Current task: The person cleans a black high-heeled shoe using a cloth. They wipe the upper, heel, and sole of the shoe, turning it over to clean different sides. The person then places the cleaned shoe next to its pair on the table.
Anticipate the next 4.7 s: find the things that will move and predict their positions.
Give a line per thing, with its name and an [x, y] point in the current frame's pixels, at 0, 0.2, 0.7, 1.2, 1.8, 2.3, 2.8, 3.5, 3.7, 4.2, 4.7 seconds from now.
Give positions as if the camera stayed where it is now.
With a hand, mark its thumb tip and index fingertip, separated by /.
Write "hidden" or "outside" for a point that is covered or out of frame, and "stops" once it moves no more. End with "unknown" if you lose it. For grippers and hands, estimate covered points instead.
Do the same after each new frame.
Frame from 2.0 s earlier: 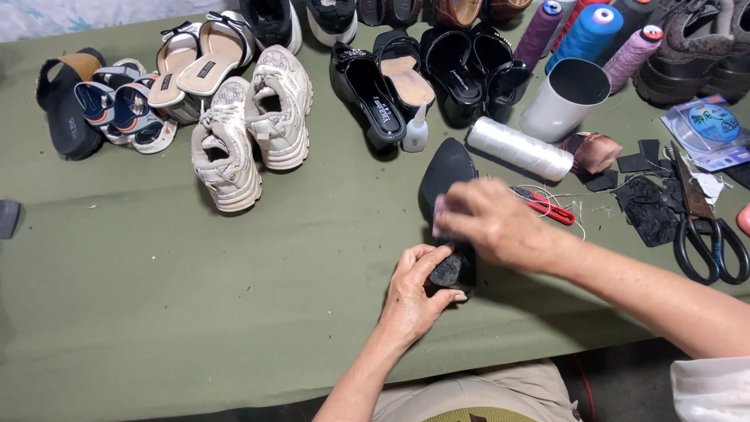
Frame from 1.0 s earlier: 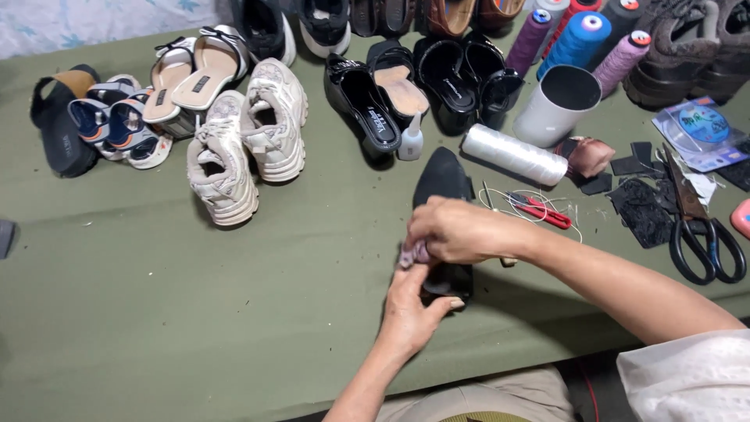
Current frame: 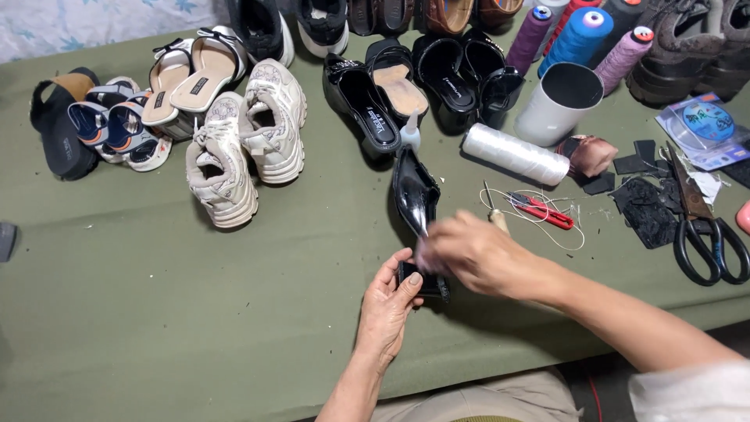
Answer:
black patent high-heeled mule: [417, 219] [422, 230] [424, 231] [401, 238] [399, 240] [394, 238] [402, 241] [414, 238] [418, 239] [430, 238] [444, 231]
small pink cloth: [425, 254] [427, 212] [428, 208] [419, 162] [437, 174] [427, 189] [432, 246] [456, 302] [446, 280] [453, 345] [457, 287]
left hand: [419, 277]/[411, 252] [417, 276]/[409, 251] [418, 278]/[411, 254] [379, 274]/[401, 270] [389, 283]/[420, 277] [389, 281]/[410, 278] [388, 285]/[422, 272] [400, 279]/[431, 271] [402, 277]/[430, 274] [408, 271]/[427, 268] [432, 276]/[440, 271]
right hand: [438, 258]/[426, 266] [456, 206]/[422, 205] [443, 211]/[422, 203] [430, 165]/[407, 157] [449, 177]/[424, 167] [444, 197]/[422, 177] [454, 254]/[421, 236] [476, 303]/[440, 295] [463, 285]/[437, 269] [476, 344]/[444, 344] [467, 322]/[440, 295]

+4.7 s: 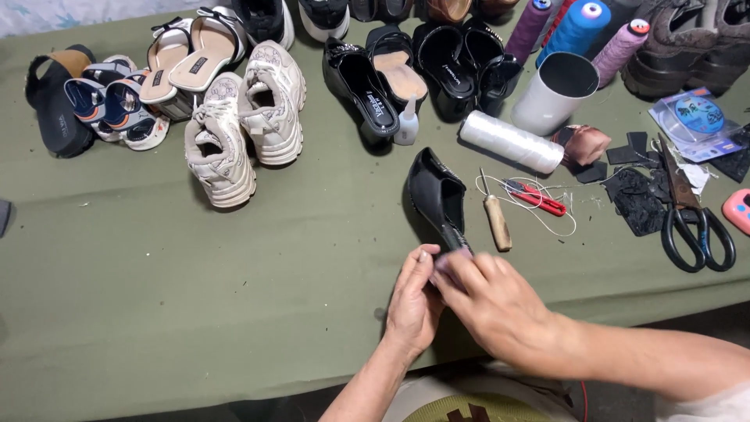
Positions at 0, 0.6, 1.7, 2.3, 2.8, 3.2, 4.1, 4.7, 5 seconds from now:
black patent high-heeled mule: [438, 211] [447, 217] [423, 224] [411, 231] [411, 230] [408, 232] [413, 228] [429, 229] [426, 223]
small pink cloth: [450, 263] [492, 281] [454, 295] [479, 256] [453, 273] [442, 293] [453, 285] [473, 240] [470, 282]
left hand: [426, 255]/[434, 250] [444, 262]/[449, 257] [411, 264]/[447, 257] [406, 276]/[428, 268] [409, 279]/[424, 253] [406, 281]/[423, 253] [420, 279]/[434, 263] [458, 300]/[443, 268] [466, 302]/[445, 266]
right hand: [460, 296]/[434, 270] [483, 289]/[481, 284] [460, 313]/[456, 302] [495, 269]/[480, 264] [473, 285]/[455, 275] [468, 301]/[448, 294] [466, 286]/[457, 304] [490, 253]/[474, 242] [487, 290]/[468, 279]

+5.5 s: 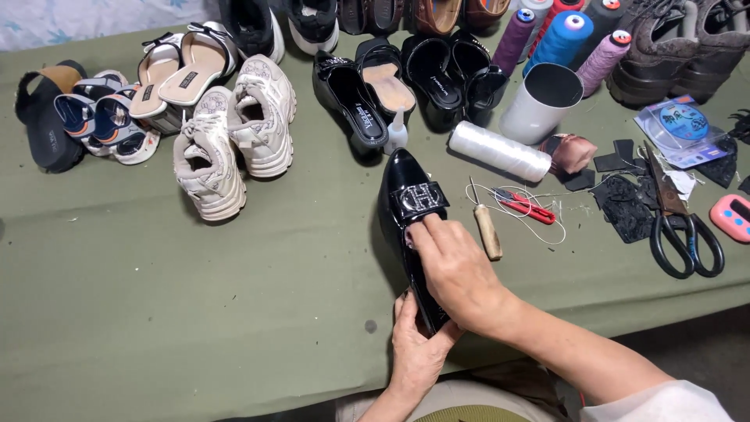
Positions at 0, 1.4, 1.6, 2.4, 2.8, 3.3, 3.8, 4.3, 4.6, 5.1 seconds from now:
black patent high-heeled mule: [407, 229] [419, 226] [421, 231] [412, 245] [410, 247] [419, 250] [433, 262] [435, 268] [426, 279] [440, 239]
small pink cloth: [409, 237] [432, 308] [429, 271] [467, 224] [446, 280] [459, 216] [447, 173] [433, 203] [423, 250] [427, 260]
left hand: [464, 320]/[427, 278] [457, 319]/[421, 267] [460, 319]/[427, 272] [419, 323]/[423, 291] [428, 323]/[427, 300] [437, 338]/[421, 300] [434, 337]/[418, 281] [435, 334]/[420, 285] [435, 329]/[413, 282] [437, 319]/[379, 271]
right hand: [429, 246]/[413, 231] [460, 311]/[428, 302] [448, 284]/[425, 275] [496, 234]/[465, 220] [466, 290]/[439, 282] [487, 227]/[455, 214] [470, 181]/[447, 171] [452, 215]/[431, 220] [447, 257]/[420, 255] [448, 268]/[425, 255]

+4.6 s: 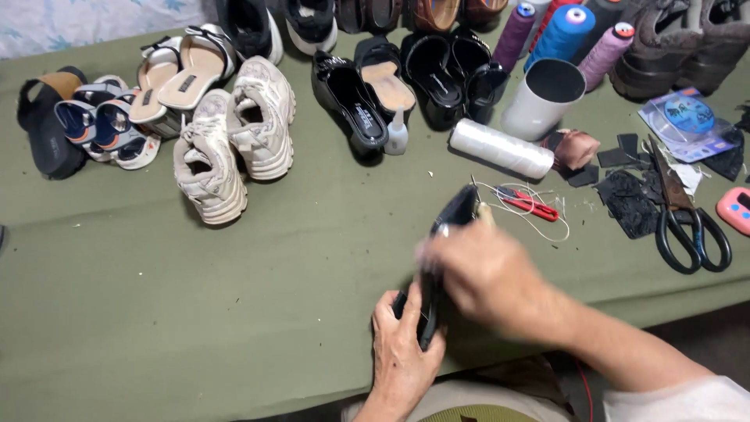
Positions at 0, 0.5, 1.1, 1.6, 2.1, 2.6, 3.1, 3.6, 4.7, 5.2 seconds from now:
black patent high-heeled mule: [430, 279] [443, 239] [440, 236] [435, 233] [418, 225] [408, 226] [402, 223] [396, 226] [402, 221] [406, 226]
small pink cloth: [425, 251] [430, 260] [443, 251] [435, 259] [434, 241] [416, 168] [418, 182] [412, 200] [424, 151] [419, 159]
left hand: [440, 329]/[416, 282] [442, 318]/[383, 271] [441, 315]/[410, 275] [434, 316]/[413, 275] [403, 287]/[428, 273] [395, 275]/[431, 269] [384, 273]/[427, 267] [374, 272]/[419, 266] [376, 274]/[419, 266] [386, 275]/[420, 266]
right hand: [450, 257]/[423, 256] [451, 268]/[427, 256] [462, 261]/[442, 246] [455, 270]/[431, 255] [457, 252]/[426, 239] [435, 179]/[409, 165] [431, 187]/[414, 177] [417, 203]/[405, 203] [438, 149]/[418, 147] [438, 168]/[418, 157]

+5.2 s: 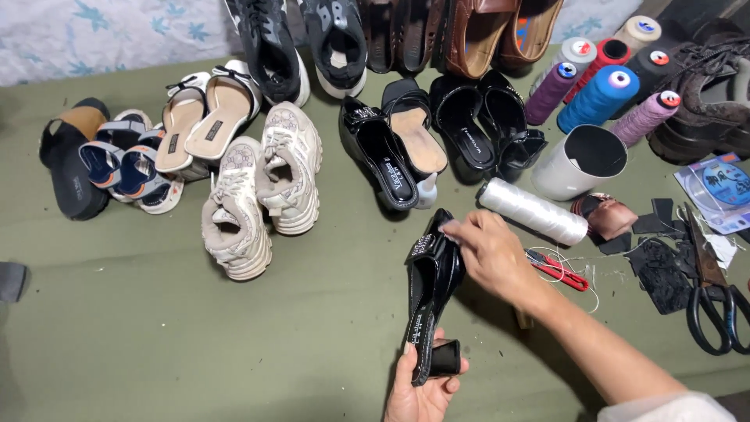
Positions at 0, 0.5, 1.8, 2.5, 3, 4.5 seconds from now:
black patent high-heeled mule: [429, 291] [430, 290] [427, 293] [419, 298] [443, 299] [440, 293]
small pink cloth: [446, 229] [454, 230] [476, 248] [425, 226] [456, 211] [438, 323]
left hand: [409, 346]/[441, 333] [410, 345]/[443, 335] [442, 364]/[400, 326] [443, 373]/[390, 322] [449, 374]/[432, 337] [453, 368]/[430, 336]
right hand: [466, 239]/[446, 227] [472, 243]/[453, 225] [482, 258]/[467, 243] [449, 232]/[420, 228] [480, 208]/[454, 206] [444, 334]/[436, 330]

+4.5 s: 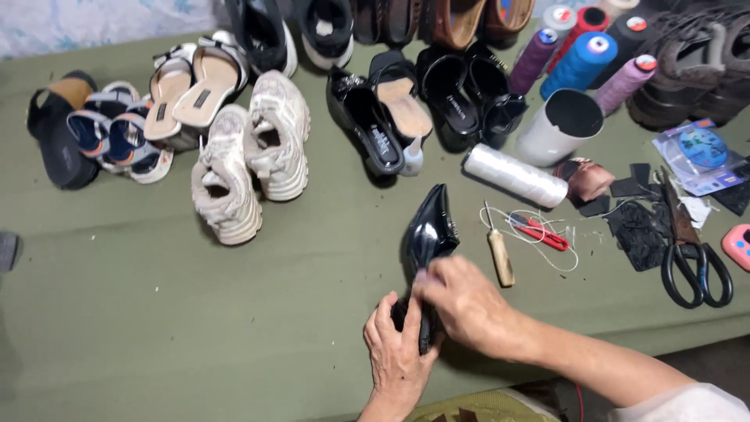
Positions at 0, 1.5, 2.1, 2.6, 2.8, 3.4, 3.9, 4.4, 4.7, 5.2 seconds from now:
black patent high-heeled mule: [425, 256] [422, 262] [413, 250] [415, 260] [412, 257] [402, 258] [406, 255] [406, 260] [398, 265] [417, 266]
small pink cloth: [422, 279] [422, 291] [412, 264] [435, 312] [468, 292] [472, 292] [468, 293] [434, 304] [463, 279] [492, 298]
left hand: [437, 326]/[415, 295] [435, 333]/[383, 297] [423, 332]/[398, 293] [435, 335]/[403, 295] [440, 325]/[412, 293] [392, 285]/[420, 281] [393, 290]/[421, 283] [397, 297]/[434, 277] [380, 299]/[426, 290] [385, 293]/[442, 279]
right hand: [427, 289]/[420, 286] [439, 302]/[419, 291] [426, 269]/[411, 260] [453, 315]/[426, 312] [472, 299]/[454, 286] [491, 308]/[469, 307] [484, 312]/[462, 311] [461, 313]/[436, 314] [485, 291]/[460, 281] [492, 306]/[484, 300]

